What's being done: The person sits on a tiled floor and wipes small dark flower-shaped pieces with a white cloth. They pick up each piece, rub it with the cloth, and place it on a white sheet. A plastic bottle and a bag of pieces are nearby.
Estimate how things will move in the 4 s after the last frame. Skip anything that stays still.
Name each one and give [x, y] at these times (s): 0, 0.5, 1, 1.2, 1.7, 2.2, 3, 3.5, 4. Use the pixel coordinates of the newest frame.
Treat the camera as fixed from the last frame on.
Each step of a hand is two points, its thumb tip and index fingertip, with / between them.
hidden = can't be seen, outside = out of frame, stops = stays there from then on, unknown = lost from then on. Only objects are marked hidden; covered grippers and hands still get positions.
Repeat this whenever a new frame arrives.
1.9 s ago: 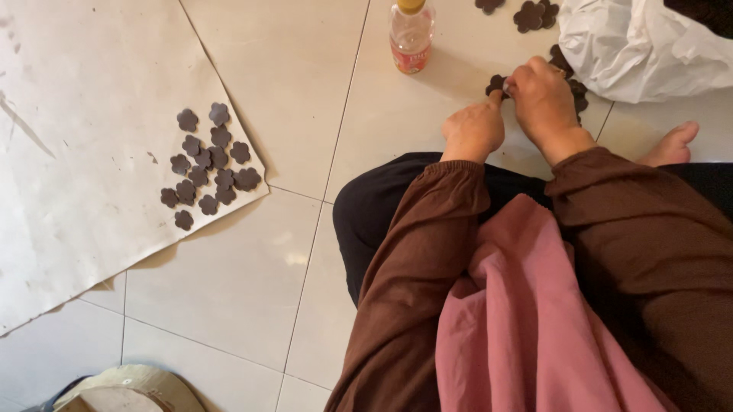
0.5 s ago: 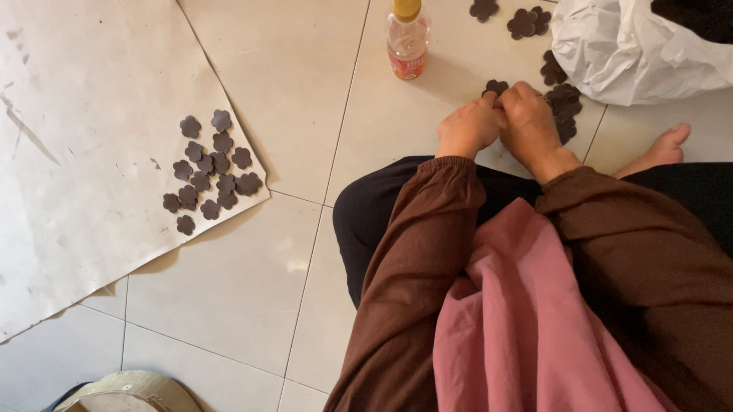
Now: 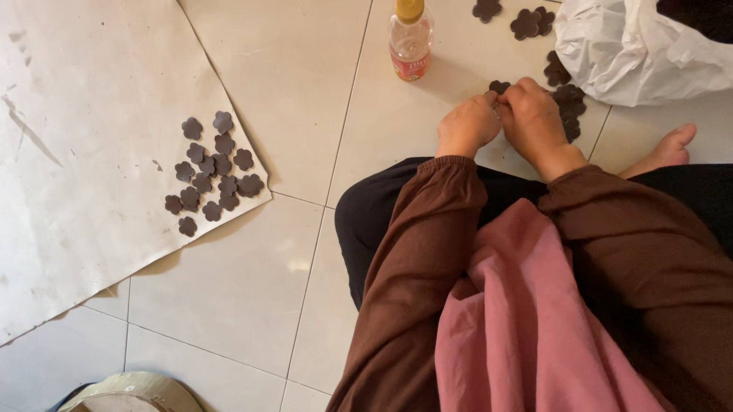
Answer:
white cloth: hidden [516, 78] [496, 91] [493, 97] [492, 95] [497, 76] [595, 43] [575, 31] [510, 88]
dark flower-shaped piece: [499, 89] [498, 92] [495, 98] [496, 97] [500, 100] [503, 98] [503, 100] [513, 62] [501, 94]
left hand: [496, 108]/[499, 98] [493, 138]/[496, 96] [500, 156]/[493, 99] [502, 152]/[495, 95] [506, 147]/[494, 101] [510, 148]/[500, 107] [494, 98]/[493, 75] [502, 76]/[501, 74] [490, 96]/[483, 94]
right hand: [497, 102]/[500, 99] [514, 80]/[516, 74] [495, 84]/[498, 81] [497, 96]/[495, 92] [497, 90]/[493, 83] [499, 76]/[499, 70] [612, 33]/[606, 25] [598, 21]/[594, 11] [512, 85]/[520, 78]

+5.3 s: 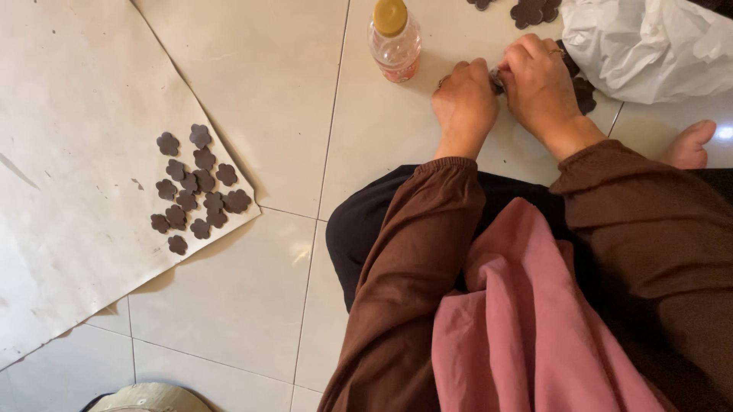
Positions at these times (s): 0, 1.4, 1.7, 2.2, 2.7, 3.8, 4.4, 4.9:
white cloth: [496, 78] [564, 43] [623, 4] [612, 29] [622, 27] [599, 29] outside [628, 20]
dark flower-shaped piece: [496, 82] hidden [592, 69] hidden hidden [549, 23] [538, 34] [549, 44]
left hand: [485, 80]/[482, 75] [536, 68]/[546, 39] [568, 84]/[577, 53] [576, 68]/[587, 47] [570, 65]/[579, 31] [538, 54]/[548, 15] [527, 46]/[525, 31] [554, 64]/[539, 17]
right hand: [504, 71]/[508, 70] [571, 23]/[572, 12] outside [605, 20]/[589, 17] [617, 24]/[583, 16] [589, 41]/[590, 1] outside [636, 13]/outside

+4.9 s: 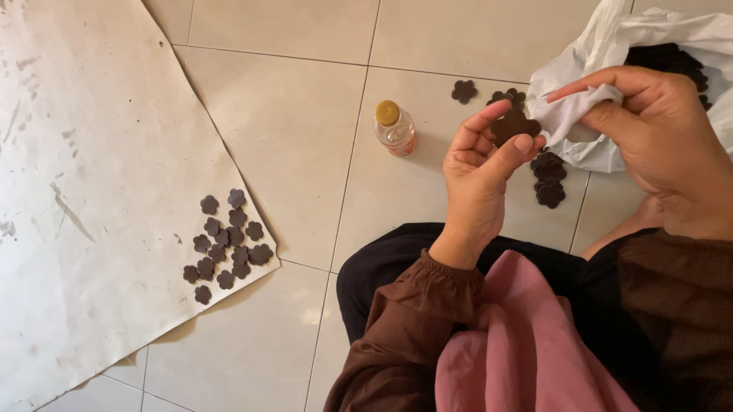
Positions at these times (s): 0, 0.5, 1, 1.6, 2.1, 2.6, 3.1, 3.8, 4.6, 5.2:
white cloth: [573, 111] [564, 124] [555, 127] [552, 124] [599, 91] [554, 120] [548, 133] [538, 142] [544, 142] [531, 152]
dark flower-shaped piece: [515, 128] [527, 139] [523, 146] [523, 145] [528, 127] [528, 113] [520, 123] [513, 119] stops
left hand: [520, 143]/[506, 109] [535, 153]/[530, 130] [540, 152]/[542, 131] [541, 150]/[544, 133] [501, 135]/[524, 116] [511, 133]/[522, 110] [510, 134]/[516, 116] [501, 131]/[509, 114] [497, 127]/[505, 110] [496, 128]/[503, 117]
right hand: [578, 107]/[557, 97] [547, 122]/[546, 124] [539, 130]/[533, 119] [544, 131]/[537, 122] [623, 79]/[573, 86] [543, 123]/[542, 106] [543, 121]/[530, 118] [531, 129]/[519, 127] [542, 127]/[524, 124] [517, 161]/[523, 141]

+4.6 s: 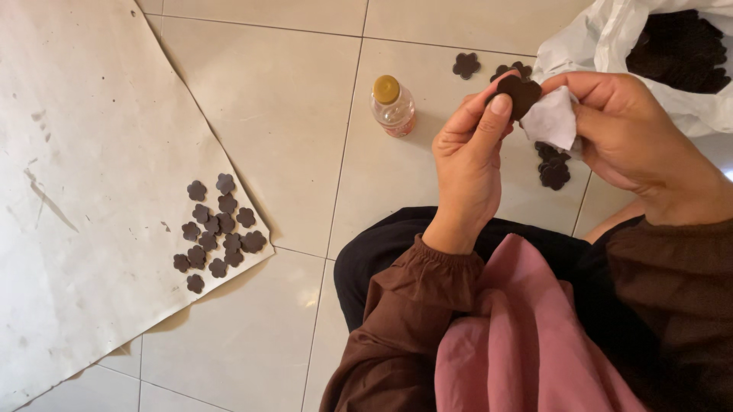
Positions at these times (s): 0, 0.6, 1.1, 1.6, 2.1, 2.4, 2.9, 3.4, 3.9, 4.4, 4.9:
white cloth: [552, 119] [538, 131] [540, 127] [538, 124] [570, 108] [606, 74] [557, 81] [590, 97] [603, 72] stops
dark flower-shaped piece: [517, 96] [519, 99] [519, 94] [523, 90] [527, 101] [527, 98] [539, 112] [541, 117] [497, 87] [223, 188] [209, 216]
left hand: [503, 104]/[511, 85] [501, 104]/[508, 92] [498, 104]/[504, 90] [503, 108]/[505, 89] [508, 102]/[522, 86] [497, 103]/[517, 86] [536, 129]/[542, 100] [532, 127]/[539, 101] [474, 98]/[486, 79] [222, 187]/[215, 189] [307, 160]/[292, 142]
right hand: [550, 103]/[531, 100] [523, 140]/[531, 119] [544, 119]/[538, 108] [549, 116]/[544, 120] [577, 81]/[556, 91] [608, 49]/[605, 56] [542, 81]/[550, 83] [535, 88]/[533, 87] [611, 45]/[598, 52] [492, 295]/[490, 291] [510, 164]/[509, 162]

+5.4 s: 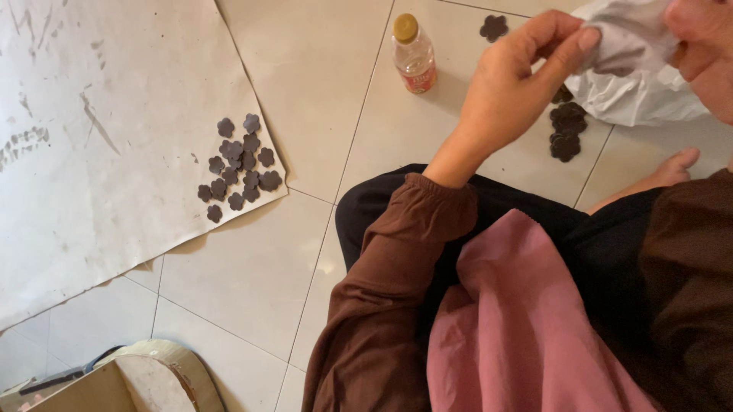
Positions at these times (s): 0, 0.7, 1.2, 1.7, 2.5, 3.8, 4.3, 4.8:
white cloth: [624, 40] outside outside [593, 33] [644, 39] [647, 73] [643, 64] [611, 64]
left hand: [589, 46]/[588, 45] [534, 43]/[532, 6] [547, 32]/[545, 18] [561, 62]/[575, 40] [591, 123]/[585, 55] [609, 159]/[614, 42] [600, 141]/[597, 34] [573, 99]/[565, 27]
right hand: [656, 32]/[631, 25] outside outside/[700, 9] [588, 60]/[593, 10] [598, 54]/[619, 52] [636, 53]/[643, 56] [618, 52]/[641, 52] [596, 70]/[598, 56]

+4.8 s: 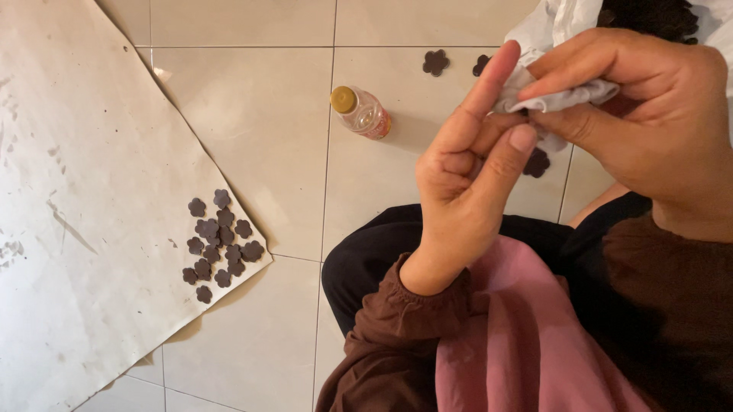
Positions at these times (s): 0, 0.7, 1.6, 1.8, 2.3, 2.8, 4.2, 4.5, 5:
white cloth: [555, 100] [538, 103] [542, 79] [555, 96] [558, 100] [525, 107] [568, 104] [573, 105] [561, 92]
dark flower-shaped piece: hidden hidden [522, 95] [521, 94] [520, 104] hidden hidden [565, 74] [537, 72]
left hand: [528, 137]/[500, 69] [525, 125]/[496, 59] [518, 124]/[487, 88] [521, 124]/[491, 91] [526, 125]/[519, 109] [505, 108]/[516, 102] [588, 200]/[560, 86] [560, 220]/[541, 96] [500, 217]/[524, 87]
right hand: [542, 108]/[541, 92] [543, 116]/[532, 97] [540, 97]/[566, 81] [548, 92]/[570, 94] [541, 102]/[560, 84] [545, 101]/[528, 73] [563, 66]/[579, 56] [558, 73]/[573, 56] [554, 108]/[548, 46]

